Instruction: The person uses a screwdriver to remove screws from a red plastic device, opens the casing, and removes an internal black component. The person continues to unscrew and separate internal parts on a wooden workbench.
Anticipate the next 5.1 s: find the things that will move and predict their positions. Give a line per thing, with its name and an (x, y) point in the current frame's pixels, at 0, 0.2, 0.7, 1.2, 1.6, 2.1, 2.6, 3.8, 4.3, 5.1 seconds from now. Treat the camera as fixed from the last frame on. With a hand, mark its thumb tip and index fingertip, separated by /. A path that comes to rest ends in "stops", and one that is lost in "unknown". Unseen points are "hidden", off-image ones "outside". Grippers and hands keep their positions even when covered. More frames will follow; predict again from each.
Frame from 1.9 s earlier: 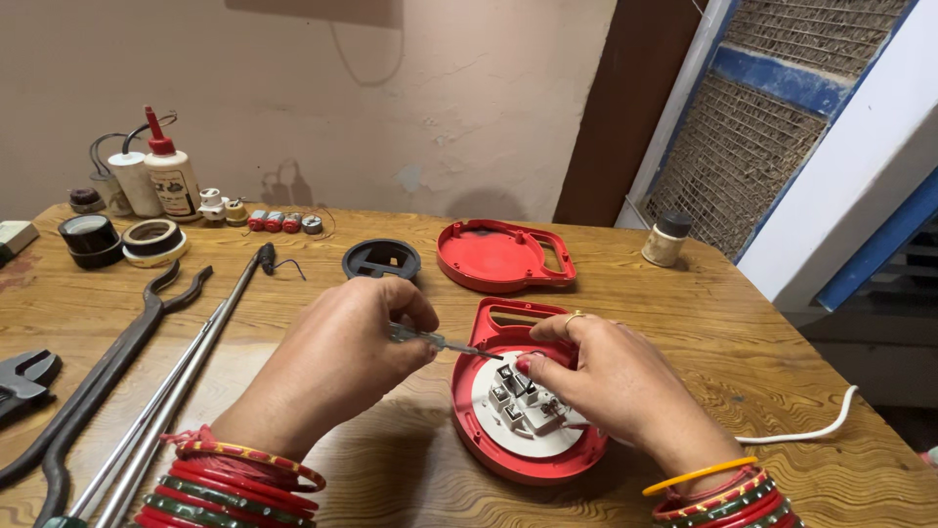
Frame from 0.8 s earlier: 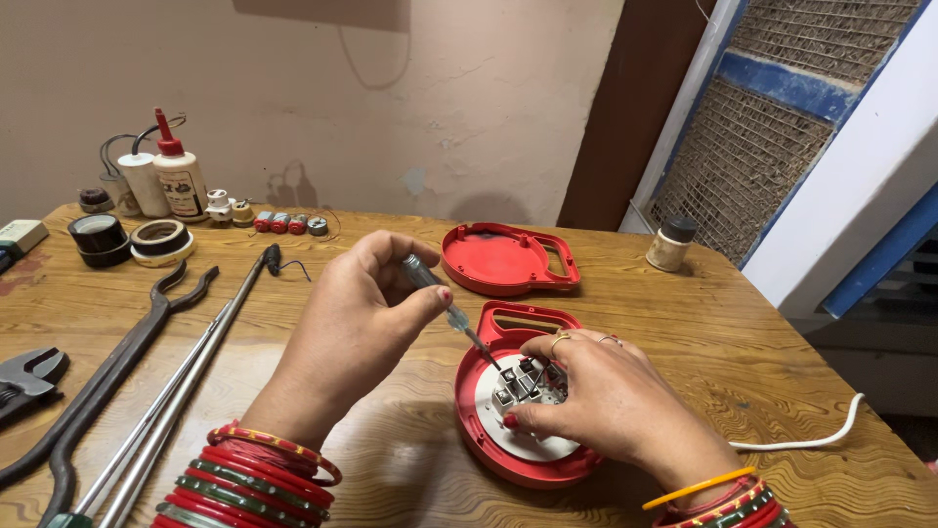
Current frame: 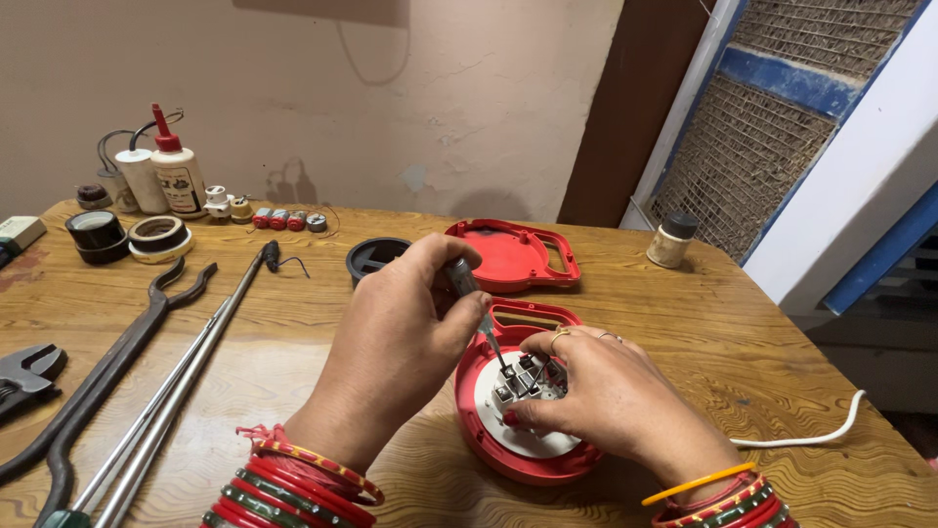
clear-handled tester screwdriver: (481, 312) (486, 314) (493, 314) (480, 310) (529, 303) (490, 307) (529, 297) (478, 311) (490, 324) (486, 327)
left hand: (481, 295)/(467, 260) (490, 293)/(478, 256) (500, 293)/(491, 254) (481, 286)/(465, 255) (528, 302)/(530, 272) (496, 285)/(485, 245) (528, 301)/(528, 254) (475, 290)/(471, 252) (486, 314)/(492, 284) (483, 321)/(489, 291)

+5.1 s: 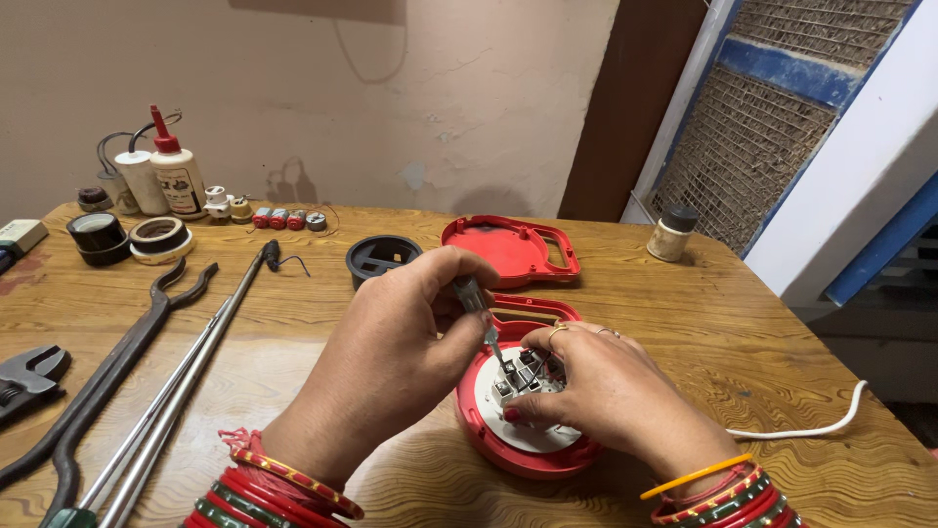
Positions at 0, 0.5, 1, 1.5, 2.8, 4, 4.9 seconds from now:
clear-handled tester screwdriver: (485, 321) (487, 331) (475, 343) (461, 348) (462, 306) stops
left hand: (481, 315)/(487, 285) (478, 335)/(494, 313) (465, 340)/(487, 320) (442, 351)/(463, 329) (450, 290)/(453, 257) (452, 294)/(450, 254) (458, 304)/(461, 266)
right hand: (505, 411)/(527, 347) (504, 412)/(526, 348) (505, 410)/(529, 344) (507, 410)/(528, 342) (512, 408)/(525, 337) (541, 419)/(558, 283) (534, 434)/(547, 289)

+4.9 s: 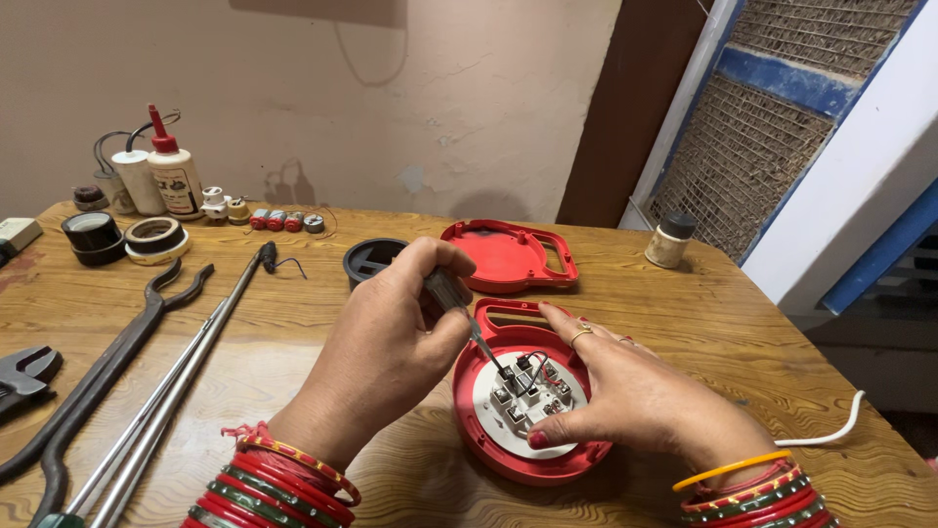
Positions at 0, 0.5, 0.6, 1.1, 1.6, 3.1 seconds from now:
clear-handled tester screwdriver: (467, 320) (458, 323) (454, 323) (484, 323) (468, 324) (488, 335)
left hand: (459, 311)/(463, 273) (438, 302)/(446, 277) (434, 299)/(441, 274) (481, 316)/(482, 283) (453, 308)/(459, 285) (485, 333)/(494, 307)
right hand: (533, 442)/(547, 296) (541, 447)/(546, 305) (541, 448)/(546, 308) (535, 437)/(537, 333) (531, 440)/(535, 341) (533, 442)/(536, 341)

